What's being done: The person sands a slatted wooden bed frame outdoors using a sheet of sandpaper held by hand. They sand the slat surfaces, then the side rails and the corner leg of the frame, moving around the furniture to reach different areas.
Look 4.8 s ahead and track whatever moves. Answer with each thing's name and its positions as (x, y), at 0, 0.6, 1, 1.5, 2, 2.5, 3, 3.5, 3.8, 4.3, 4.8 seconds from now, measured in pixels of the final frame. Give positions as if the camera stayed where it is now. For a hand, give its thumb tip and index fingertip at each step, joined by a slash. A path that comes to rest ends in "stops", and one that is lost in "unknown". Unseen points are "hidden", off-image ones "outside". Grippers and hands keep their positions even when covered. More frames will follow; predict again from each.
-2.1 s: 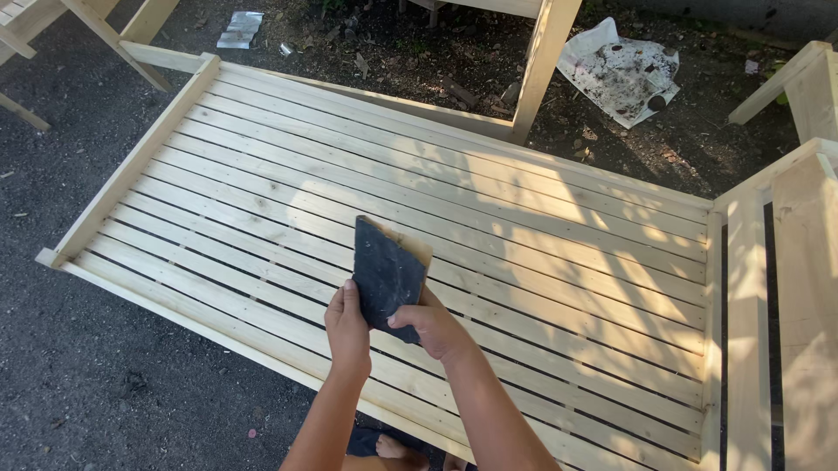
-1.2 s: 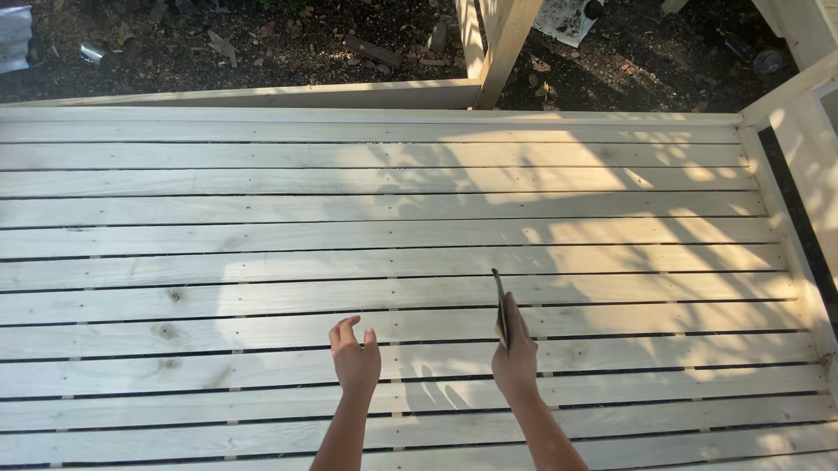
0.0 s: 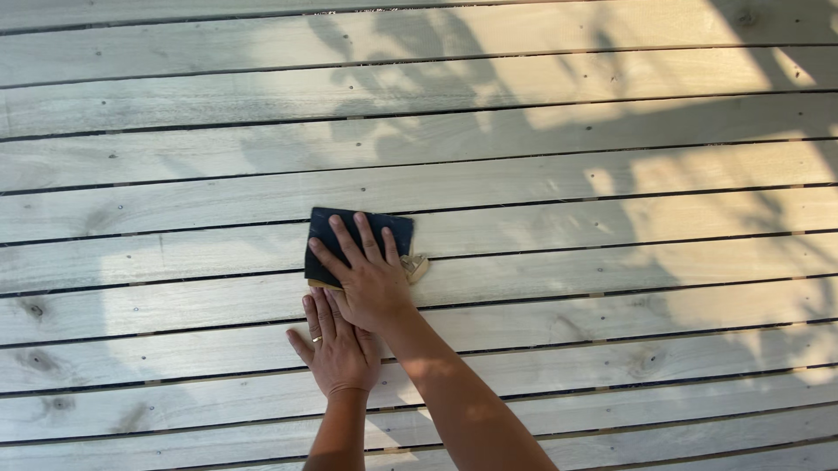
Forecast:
folded black sandpaper sheet: (360, 249) (503, 243) (497, 246) (498, 268) (515, 256) (535, 251) (513, 286) (510, 258) (503, 294) (502, 275) (499, 236)
right hand: (320, 277)/(305, 223) (453, 268)/(455, 216) (458, 275)/(463, 223) (520, 248)/(537, 231) (458, 248)/(481, 213) (485, 256)/(489, 228) (470, 272)/(457, 248) (470, 260)/(457, 235) (459, 284)/(448, 260) (461, 277)/(452, 252) (462, 258)/(452, 235)

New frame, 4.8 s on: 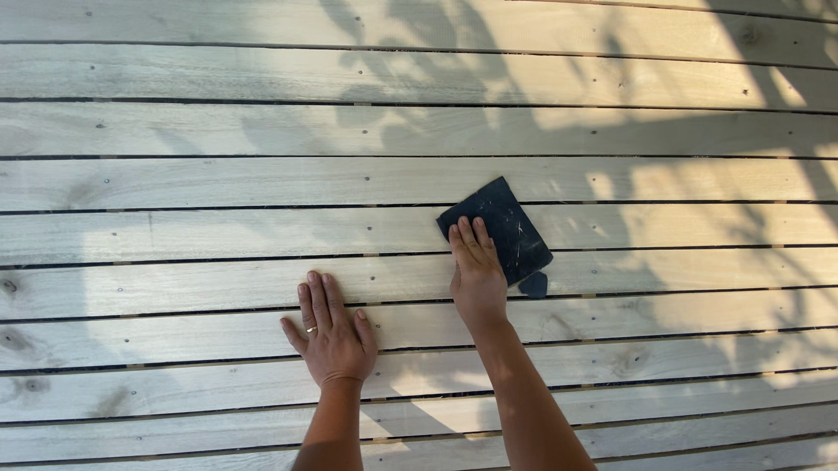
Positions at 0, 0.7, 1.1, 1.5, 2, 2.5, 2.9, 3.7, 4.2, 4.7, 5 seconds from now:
folded black sandpaper sheet: (496, 233) (497, 287) (560, 254) (383, 248) (489, 243) (641, 273) (550, 282) (683, 291) (504, 212) (592, 196) (532, 218)
right hand: (458, 253)/(449, 230) (464, 284)/(451, 254) (525, 266)/(513, 235) (351, 284)/(333, 246) (443, 248)/(447, 205) (601, 245)/(618, 216) (515, 308)/(505, 274) (630, 255)/(658, 225) (459, 249)/(451, 209) (560, 222)/(641, 225) (536, 249)/(565, 225)

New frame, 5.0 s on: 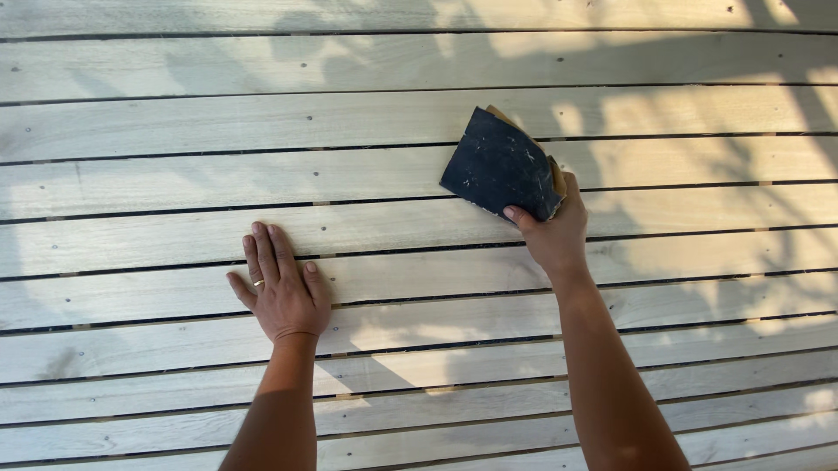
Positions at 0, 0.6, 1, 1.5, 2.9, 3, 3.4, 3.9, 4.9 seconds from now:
folded black sandpaper sheet: (503, 166) (541, 216) (484, 217) (470, 227) (468, 227) (432, 230) (498, 223) (502, 221) (530, 203)
right hand: (507, 199)/(538, 171) (548, 212)/(560, 197) (507, 217)/(501, 197) (491, 227)/(478, 199) (496, 216)/(478, 201) (463, 220)/(445, 207) (520, 217)/(503, 191) (528, 225)/(510, 197) (563, 206)/(541, 173)

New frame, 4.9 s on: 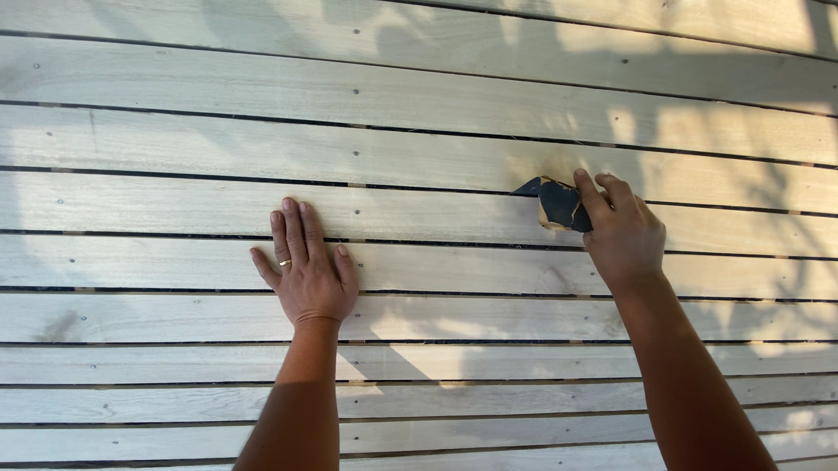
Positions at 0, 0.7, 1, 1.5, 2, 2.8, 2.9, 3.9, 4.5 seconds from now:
folded black sandpaper sheet: (557, 204) (470, 219) (487, 223) (510, 219) (440, 238) (421, 183) (592, 163) (592, 209) (443, 208)
right hand: (590, 210)/(574, 175) (496, 212)/(478, 191) (519, 227)/(502, 207) (540, 226)/(521, 200) (483, 264)/(463, 232) (401, 231)/(388, 185) (533, 181)/(545, 168) (596, 220)/(659, 190) (449, 243)/(440, 191)

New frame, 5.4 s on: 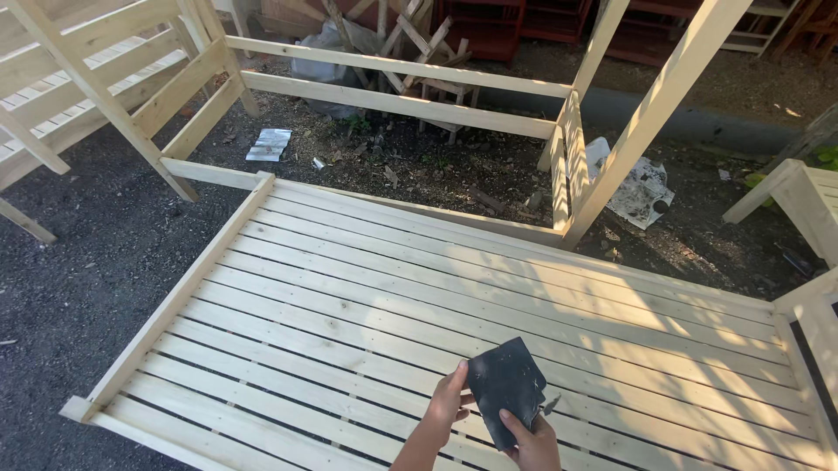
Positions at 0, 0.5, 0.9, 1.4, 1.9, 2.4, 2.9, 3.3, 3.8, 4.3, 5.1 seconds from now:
folded black sandpaper sheet: (507, 390) (392, 409) (236, 433) (87, 379) (48, 285) (113, 257) (218, 237) (253, 235) (258, 238) (266, 229) (290, 202)
left hand: (466, 351)/(483, 368) (348, 380)/(369, 384) (204, 385)/(230, 394) (82, 337)/(90, 332) (57, 262)/(64, 255) (103, 233)/(117, 232) (200, 210)/(206, 214) (266, 207)/(275, 203) (282, 209)/(289, 212) (299, 186)/(309, 188) (305, 178)/(310, 184)
right hand: (499, 397)/(503, 388) (484, 401)/(481, 383) (252, 394)/(252, 392) (93, 332)/(90, 311) (52, 243)/(64, 236) (137, 237)/(144, 237) (242, 226)/(253, 234) (270, 225)/(286, 236) (265, 231)/(282, 236) (272, 218)/(289, 221) (294, 191)/(308, 194)

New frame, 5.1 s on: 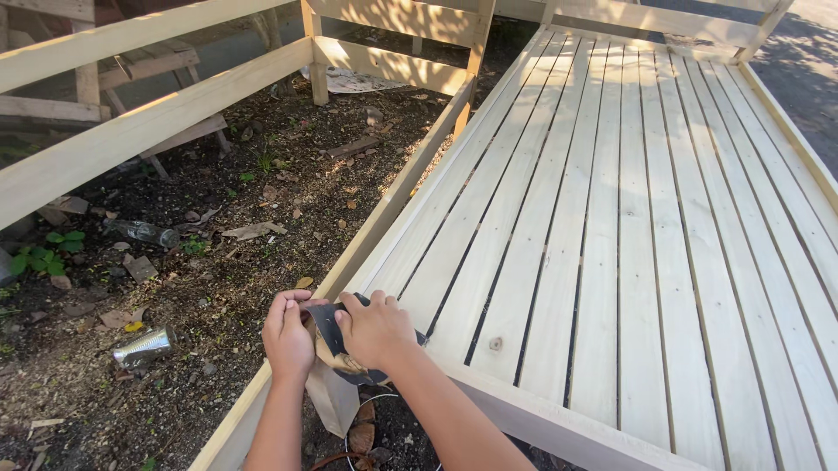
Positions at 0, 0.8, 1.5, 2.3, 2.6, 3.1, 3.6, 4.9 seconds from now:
folded black sandpaper sheet: (351, 340) (445, 379) (407, 361) (392, 360) (415, 364) (457, 385) (497, 399) (622, 444)
left hand: (290, 297)/(310, 292) (284, 290)/(305, 301) (305, 290)/(317, 298) (315, 292)/(330, 294) (317, 298)/(328, 300) (306, 294)/(323, 288) (298, 294)/(315, 289) (386, 308)/(398, 286)
right hand: (339, 312)/(344, 293) (424, 353)/(424, 316) (397, 332)/(402, 290) (384, 336)/(383, 292) (401, 334)/(405, 292) (442, 354)/(441, 312) (477, 363)/(472, 324) (600, 395)/(593, 354)

